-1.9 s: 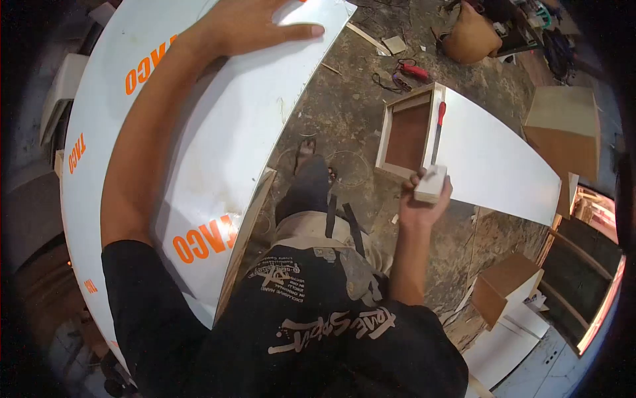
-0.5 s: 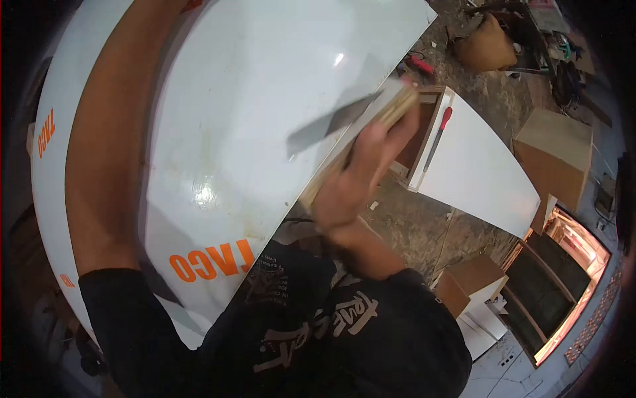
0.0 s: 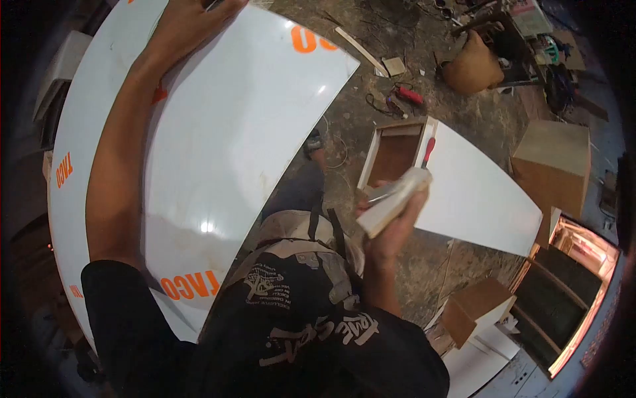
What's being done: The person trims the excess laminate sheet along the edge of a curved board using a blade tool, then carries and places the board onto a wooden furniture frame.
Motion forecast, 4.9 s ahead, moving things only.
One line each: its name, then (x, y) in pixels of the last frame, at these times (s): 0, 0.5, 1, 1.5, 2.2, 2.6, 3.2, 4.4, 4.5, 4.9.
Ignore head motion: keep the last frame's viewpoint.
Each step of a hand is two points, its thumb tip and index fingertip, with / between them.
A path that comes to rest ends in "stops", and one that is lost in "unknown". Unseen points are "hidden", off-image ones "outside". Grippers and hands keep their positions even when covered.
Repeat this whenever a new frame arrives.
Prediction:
wooden block trimming tool with blade: (394, 202) (492, 98) outside outside (141, 294) (140, 333) (157, 357) (164, 390) (163, 391) (143, 370)
left hand: (236, 0)/outside (110, 75)/(96, 59) outside (312, 362)/(308, 370) (198, 381)/(185, 388) (183, 361)/(172, 364) (174, 354)/(162, 357) outside outside outside
right hand: (427, 196)/(412, 174) (513, 95)/(502, 86) outside outside (115, 306)/(112, 286) (136, 346)/(131, 326) (146, 369)/(133, 349) (141, 384)/(143, 370) (142, 390)/(148, 378) (134, 379)/(125, 362)

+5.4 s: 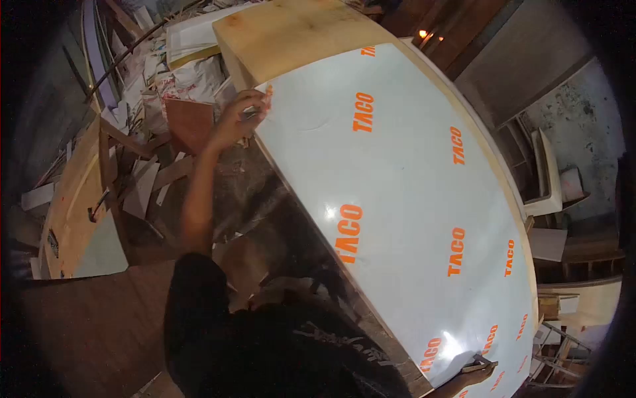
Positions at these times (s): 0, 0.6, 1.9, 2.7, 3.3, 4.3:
wooden block trimming tool with blade: (477, 365) (476, 366) (466, 360) (466, 359) (460, 374) (199, 148)
white laminate sheet with orange TACO logos: (452, 259) (452, 259) (403, 210) (432, 231) (416, 212) (275, 105)
left hand: (264, 115)/(263, 107) (210, 72)/(209, 69) (236, 108)/(239, 103) (238, 105)/(238, 103) (240, 104)/(239, 94) (220, 104)/(268, 87)
right hand: (496, 366)/(490, 359) (489, 366)/(484, 359) (472, 354)/(474, 354) (472, 351)/(486, 357) (470, 388)/(473, 372) (190, 155)/(230, 163)

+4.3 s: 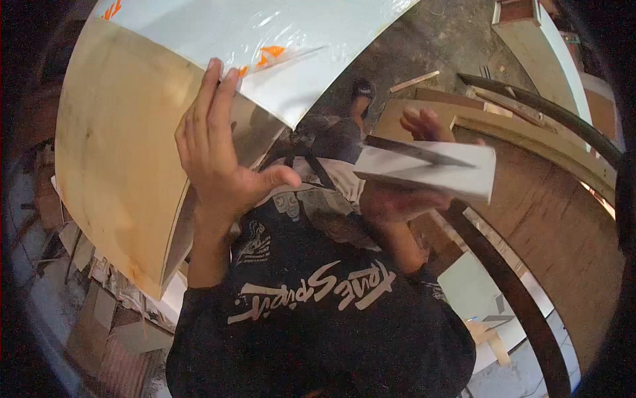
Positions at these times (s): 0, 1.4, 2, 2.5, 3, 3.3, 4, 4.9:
wooden block trimming tool with blade: (425, 169) (325, 110) (322, 102) (323, 95) (324, 99) (326, 87) (333, 90) (338, 89)
left hand: (309, 175)/(232, 74) (262, 123)/(250, 106) (273, 128)/(267, 122) (272, 122)/(269, 127) (271, 130)/(266, 133) (266, 125)/(256, 127) (280, 131)/(257, 121) (270, 128)/(264, 128)
right hand: (467, 170)/(425, 97) (332, 113)/(338, 83) (348, 107)/(311, 72) (297, 101)/(340, 85) (347, 107)/(325, 73) (272, 112)/(324, 94) (257, 147)/(301, 124) (296, 118)/(334, 97)

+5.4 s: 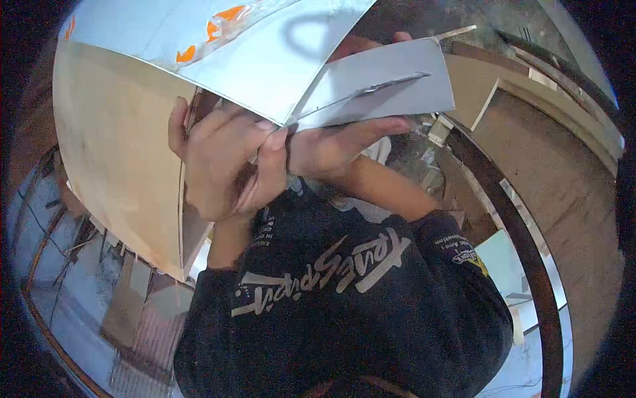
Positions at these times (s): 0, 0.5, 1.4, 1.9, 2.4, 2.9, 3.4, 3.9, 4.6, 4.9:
wooden block trimming tool with blade: (373, 88) (367, 68) (380, 152) (331, 180) (291, 144) (297, 131) (283, 154) (299, 117) (402, 99) (435, 53)
left hand: (285, 121)/(267, 127) (292, 121)/(278, 128) (295, 146)/(274, 142) (263, 194)/(274, 117) (313, 223)/(247, 107) (261, 197)/(241, 92) (262, 214)/(243, 107) (277, 158)/(256, 105) (306, 123)/(287, 78) (306, 121)/(286, 74)
right hand: (284, 103)/(346, 60) (324, 87)/(373, 54) (289, 182)/(351, 94) (297, 184)/(344, 226) (260, 162)/(276, 175) (238, 196)/(280, 148) (217, 162)/(326, 141) (261, 137)/(315, 123) (364, 101)/(448, 98) (426, 55)/(462, 57)

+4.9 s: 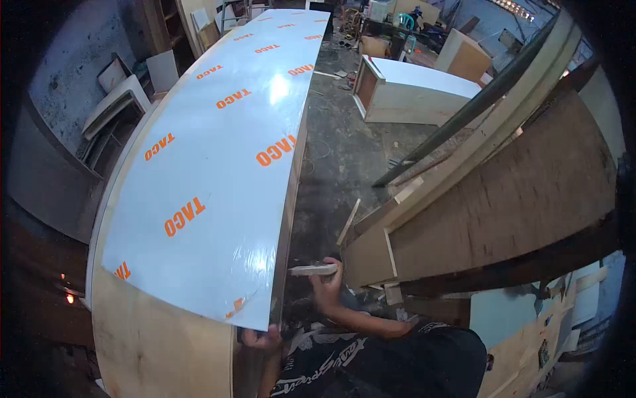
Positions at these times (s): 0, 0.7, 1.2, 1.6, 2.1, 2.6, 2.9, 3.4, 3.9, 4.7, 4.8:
wooden block trimming tool with blade: (313, 270) (371, 149) (400, 153) (394, 117) (380, 127) (374, 75) (360, 68) (361, 64) (360, 46) (351, 46) (349, 47)
left hand: (273, 326)/(258, 313) (381, 147)/(378, 143) (319, 59)/(299, 48) (265, 48)/(249, 45) (222, 52)/(210, 52) (231, 46)/(218, 47) (219, 44)/(212, 47) (224, 47)/(212, 49) (243, 35)/(230, 38) (278, 18)/(268, 21) (282, 17)/(274, 19)
right hand: (310, 274)/(326, 260) (375, 148)/(386, 150) (405, 149)/(413, 157) (401, 118)/(402, 122) (388, 126)/(384, 127) (379, 74)/(378, 77) (366, 67)/(364, 69) (366, 59)/(363, 63) (364, 44)/(363, 46) (351, 43)/(354, 46) (349, 43)/(353, 47)

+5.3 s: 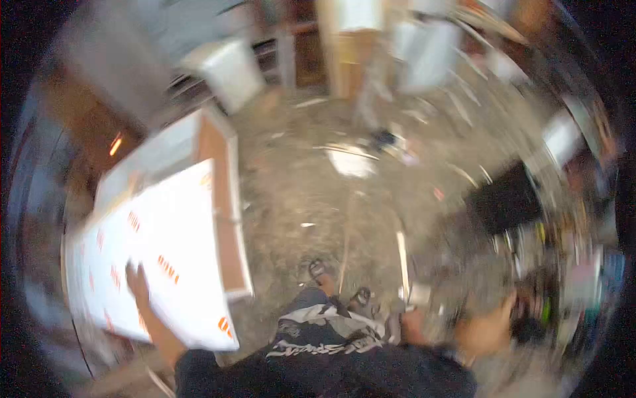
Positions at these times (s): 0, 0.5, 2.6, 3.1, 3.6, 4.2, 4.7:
wooden block trimming tool with blade: (405, 308) (303, 174) (128, 190) hidden hidden (125, 194) (130, 194)
left hand: (141, 266)/(129, 259) (148, 266)/(131, 265) (162, 274)/(159, 277) unknown
right hand: (401, 310)/(411, 307) (294, 181)/(298, 167) (125, 214)/(121, 209) unknown

